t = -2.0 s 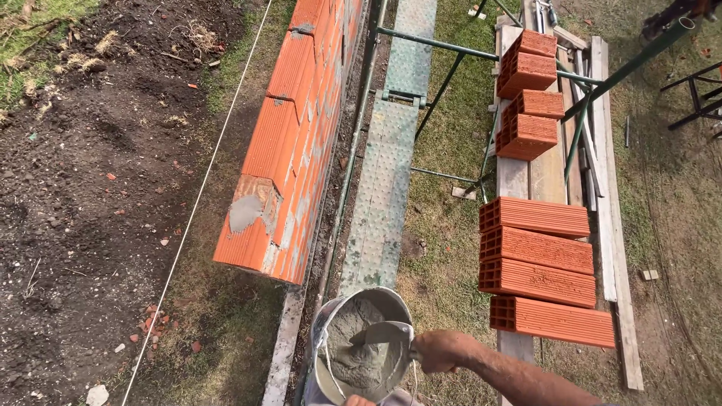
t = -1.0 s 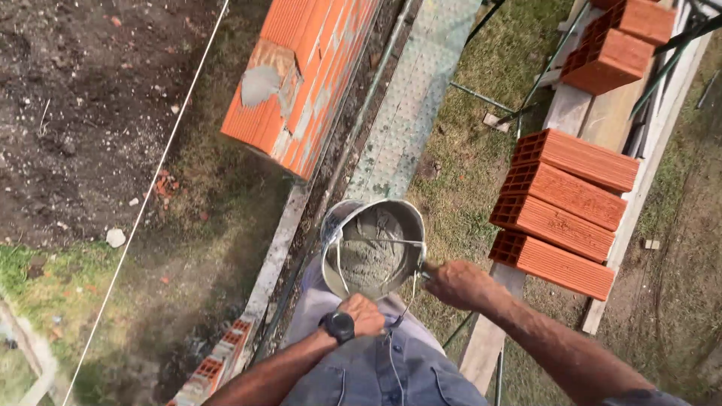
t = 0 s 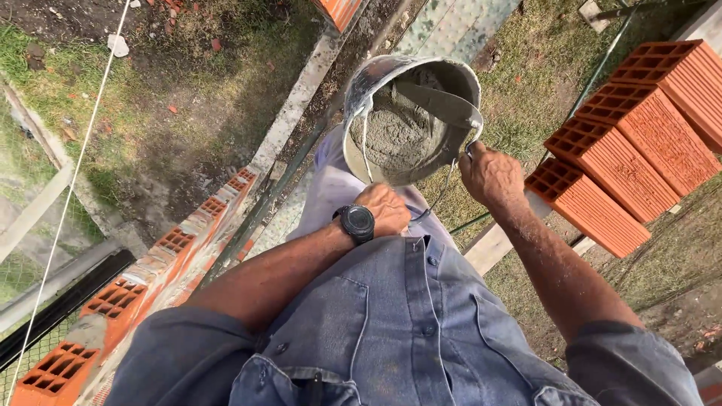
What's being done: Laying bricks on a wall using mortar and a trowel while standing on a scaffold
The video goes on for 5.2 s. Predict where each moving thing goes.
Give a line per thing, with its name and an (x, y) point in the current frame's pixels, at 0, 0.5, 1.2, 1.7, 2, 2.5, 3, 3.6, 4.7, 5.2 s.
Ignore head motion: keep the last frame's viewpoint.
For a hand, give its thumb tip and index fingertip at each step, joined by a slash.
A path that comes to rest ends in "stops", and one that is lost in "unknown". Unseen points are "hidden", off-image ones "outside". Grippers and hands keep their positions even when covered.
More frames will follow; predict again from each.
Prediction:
mortar bucket: (411, 121) (395, 96) (372, 39) (381, 58) (384, 73) (362, 60) (368, 65) (362, 57) (374, 52) (374, 51)
trowel: (440, 105) (400, 122) (396, 6) outside outside outside (401, 83) outside outside outside
left hand: (405, 219)/(387, 225) (414, 200)/(393, 205) (447, 122)/(424, 139) (474, 107)/(456, 127) (475, 126)/(456, 146) (446, 119)/(438, 134) (438, 137)/(433, 150) (446, 113)/(437, 131) (461, 101)/(443, 125) (460, 108)/(441, 126)
right hand: (461, 159)/(469, 161) (437, 140)/(442, 150) outside outside outside outside (438, 62)/(458, 66) outside outside outside

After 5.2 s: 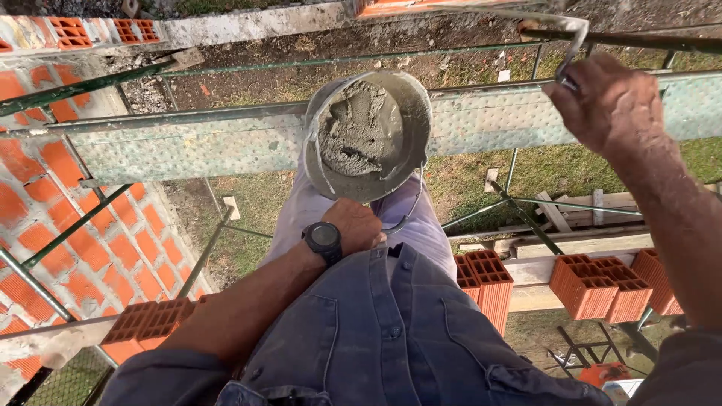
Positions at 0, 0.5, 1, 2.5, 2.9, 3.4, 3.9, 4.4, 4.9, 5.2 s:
mortar bucket: (368, 136) (370, 143) (367, 135) (405, 149) (392, 142) (369, 141) (358, 136) (377, 142) (440, 125) (459, 122)
trowel: (541, 20) (369, 155) (354, 146) outside outside outside outside outside (612, 32) (504, 87)
left hand: (386, 237)/(363, 233) (362, 238)/(352, 245) (352, 239)/(336, 246) (432, 235)/(407, 242) (412, 235)/(383, 240) (396, 234)/(371, 237) (388, 232)/(362, 237) (411, 232)/(389, 236) (471, 226)/(449, 226) (475, 229)/(460, 227)
right hand: (546, 83)/(564, 74) (391, 180)/(400, 185) (380, 173)/(382, 183) outside (635, 1)/outside outside (463, 17)/(467, 5) (583, 21)/(595, 20) (660, 101)/(662, 89) (538, 149)/(542, 146)

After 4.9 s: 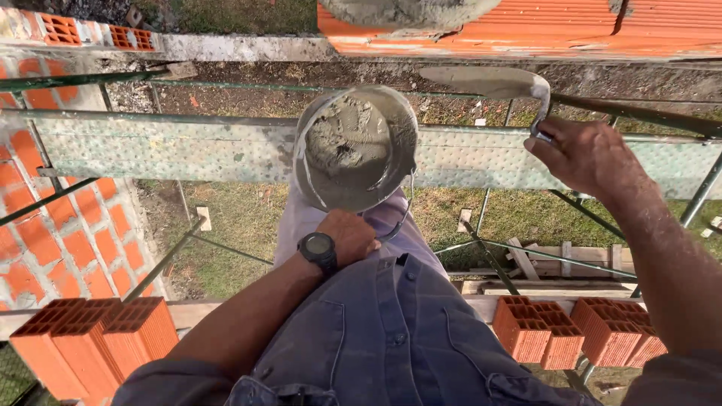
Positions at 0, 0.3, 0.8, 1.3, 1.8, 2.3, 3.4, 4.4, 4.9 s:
mortar bucket: (355, 149) (380, 150) (395, 152) (388, 147) (365, 160) (364, 154) (434, 222) (417, 187) (417, 187)
trowel: (487, 81) (417, 123) (380, 174) (424, 136) (553, 9) (560, 14) (384, 308) (358, 351) (360, 350)
left hand: (376, 246)/(359, 245) (388, 252)/(376, 250) (389, 252)/(379, 256) (398, 247)/(380, 244) (386, 248)/(363, 252) (389, 242)/(364, 246) (441, 252)/(426, 239) (369, 223)/(375, 218) (349, 328)/(368, 337)
right hand: (523, 144)/(533, 136) (446, 182)/(452, 180) (397, 200)/(401, 211) (465, 173)/(468, 189) (572, 50)/(588, 39) (585, 66)/(585, 72) (352, 311)/(338, 319) (337, 355)/(328, 340) (336, 354)/(332, 342)

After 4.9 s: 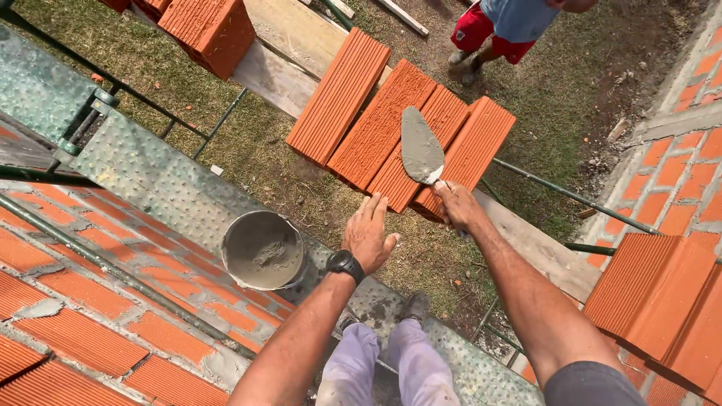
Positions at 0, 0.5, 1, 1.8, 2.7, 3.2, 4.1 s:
trowel: (421, 149) (418, 146) (418, 146) (418, 146) (418, 146) (463, 153) (549, 403)
rough reddish solid brick: hidden (552, 199) (552, 199) (552, 199) (552, 199) (552, 199) (561, 226)
left hand: (396, 233)/(386, 198) (417, 223)/(392, 173) (406, 218)/(390, 174) (411, 221)/(393, 174) (405, 227)/(390, 174) (411, 217)/(397, 173) (552, 240)/(518, 198)
right hand: (442, 187)/(440, 195) (506, 93)/(547, 30) (536, 222)/(541, 197) (480, 327)/(473, 322) (486, 310)/(485, 297) (490, 226)/(477, 229) outside

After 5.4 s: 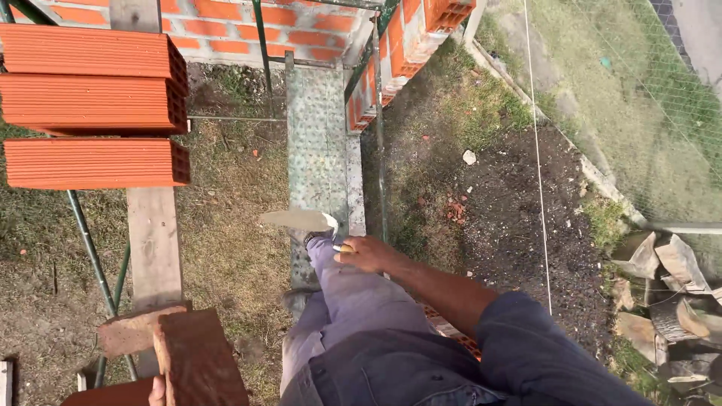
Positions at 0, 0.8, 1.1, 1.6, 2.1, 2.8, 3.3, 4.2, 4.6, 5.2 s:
trowel: (300, 221) (174, 280) (162, 327) (149, 312) (137, 296) (114, 349) outside (234, 278) (264, 265) (265, 245)
rough reddish solid brick: (201, 359) outside (151, 401) (150, 400) (169, 390) outside outside outside stops
blue plumb bob with string: hidden hidden hidden hidden hidden hidden hidden (33, 319) (58, 306) (12, 323)
left hand: (56, 401)/(129, 364) outside/(98, 357) outside/(114, 347) outside/(114, 352) (128, 384)/(130, 345) outside outside (21, 321)/(48, 311) (54, 304)/(61, 293) (13, 320)/(24, 303)
right hand: (333, 259)/(350, 258) (294, 302)/(303, 293) (277, 344)/(286, 329) (320, 256)/(327, 244) (263, 328)/(272, 315) (210, 379)/(215, 359) outside (280, 288)/(289, 282) (305, 282)/(316, 273) (305, 266)/(313, 262)

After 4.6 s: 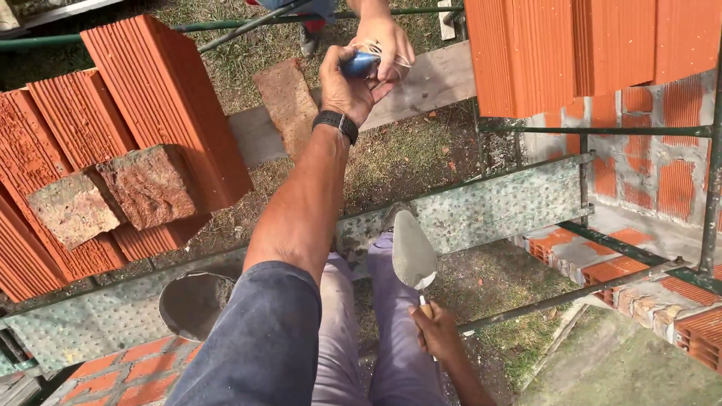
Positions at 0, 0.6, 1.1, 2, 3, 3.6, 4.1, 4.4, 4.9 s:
trowel: (413, 251) (444, 254) (476, 245) (483, 246) (417, 284) (532, 302) (611, 355) (665, 367) outside
rough reddish solid brick: (149, 186) (149, 186) (149, 186) (149, 186) (169, 182) (250, 177) (501, 333) (580, 343) (685, 389)
blue plumb bob with string: (361, 64) (375, 53) outside hidden hidden hidden (670, 1) stops
left hand: (351, 51)/(361, 52) (373, 40)/(387, 42) outside/(709, 9) (652, 113)/(631, 83) (185, 238)/(107, 156) (274, 241)/(247, 160) outside/(539, 302) outside/(654, 332) outside
right hand: (412, 310)/(416, 311) (440, 313)/(439, 314) (473, 302)/(479, 305) (478, 301)/(482, 304) (426, 336)/(431, 338) (448, 357)/(451, 363) (533, 398)/(523, 354) (601, 388)/(580, 360) outside

